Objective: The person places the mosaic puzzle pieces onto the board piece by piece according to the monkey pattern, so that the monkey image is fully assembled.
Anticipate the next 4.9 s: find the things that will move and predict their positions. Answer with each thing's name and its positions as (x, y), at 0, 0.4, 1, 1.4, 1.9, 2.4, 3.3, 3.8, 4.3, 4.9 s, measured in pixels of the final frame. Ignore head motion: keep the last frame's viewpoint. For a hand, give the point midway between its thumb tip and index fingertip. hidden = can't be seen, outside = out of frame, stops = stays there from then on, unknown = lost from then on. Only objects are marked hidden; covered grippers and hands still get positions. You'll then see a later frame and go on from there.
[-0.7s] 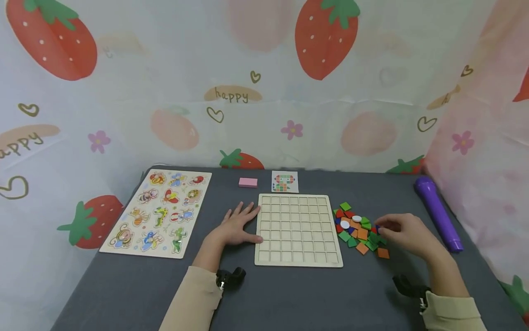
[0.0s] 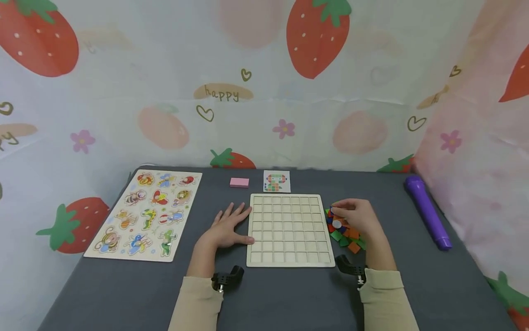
blue semicircle tile: (330, 210) (319, 211) (315, 217) stops
orange square tile: hidden hidden hidden hidden hidden (347, 223) (347, 219) (327, 206) (312, 210) (307, 215)
right hand: (324, 204) (312, 207) (308, 211) (310, 211) (332, 211) (335, 218) (339, 217) (321, 204) (306, 205) (302, 209)

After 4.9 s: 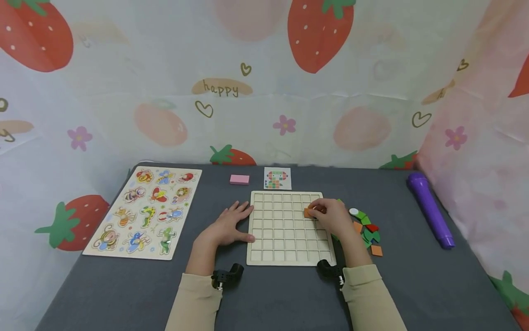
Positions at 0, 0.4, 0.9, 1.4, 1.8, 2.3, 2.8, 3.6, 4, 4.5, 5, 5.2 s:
red quarter-circle tile: (342, 211) (342, 211) (342, 211) (342, 211) (342, 211) (342, 208) (328, 199) (309, 203) (307, 205) stops
right hand: (303, 207) (301, 209) (319, 200) (335, 202) (333, 207) (335, 206) (323, 198) (306, 200) (303, 202) (301, 203) (302, 202) (306, 199)

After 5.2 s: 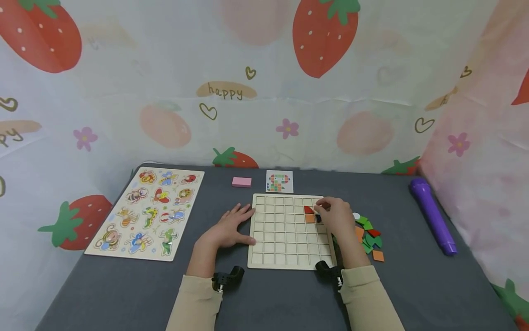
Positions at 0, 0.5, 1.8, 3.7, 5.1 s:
red quarter-circle tile: (335, 215) (335, 215) (336, 215) (309, 227) (311, 228)
right hand: (308, 203) (332, 204) (331, 210) (304, 221) (332, 213)

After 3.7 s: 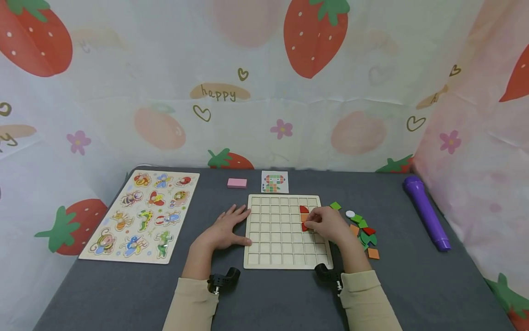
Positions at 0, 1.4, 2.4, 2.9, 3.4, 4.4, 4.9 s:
green square tile: (333, 238) (333, 238) (335, 238) (330, 227) (307, 214) (298, 222) (296, 227)
right hand: (300, 221) (327, 212) (327, 232) (322, 219) (302, 211) (293, 218) (290, 221)

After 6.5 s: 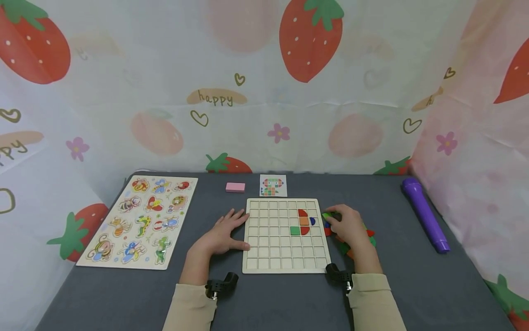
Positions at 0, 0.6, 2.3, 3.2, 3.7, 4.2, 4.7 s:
white round eye tile: hidden (335, 225) (318, 217) (294, 221) stops
right hand: (318, 210) (326, 221) (308, 209) (288, 215) (295, 210) (318, 205) (320, 209)

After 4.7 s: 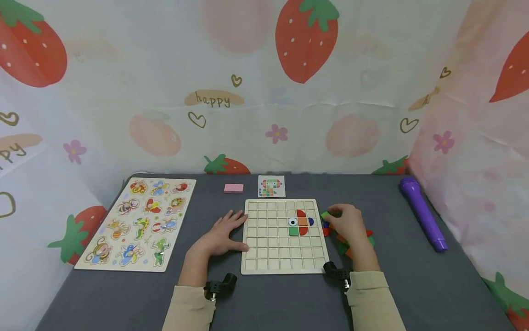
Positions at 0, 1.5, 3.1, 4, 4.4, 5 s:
light green square tile: (326, 216) (309, 206) (292, 213) stops
light green square tile: (336, 208) (336, 208) (336, 208) (335, 209) (331, 206) (300, 207)
right hand: (319, 209) (304, 203) (292, 204) (329, 205) (324, 205) (295, 203)

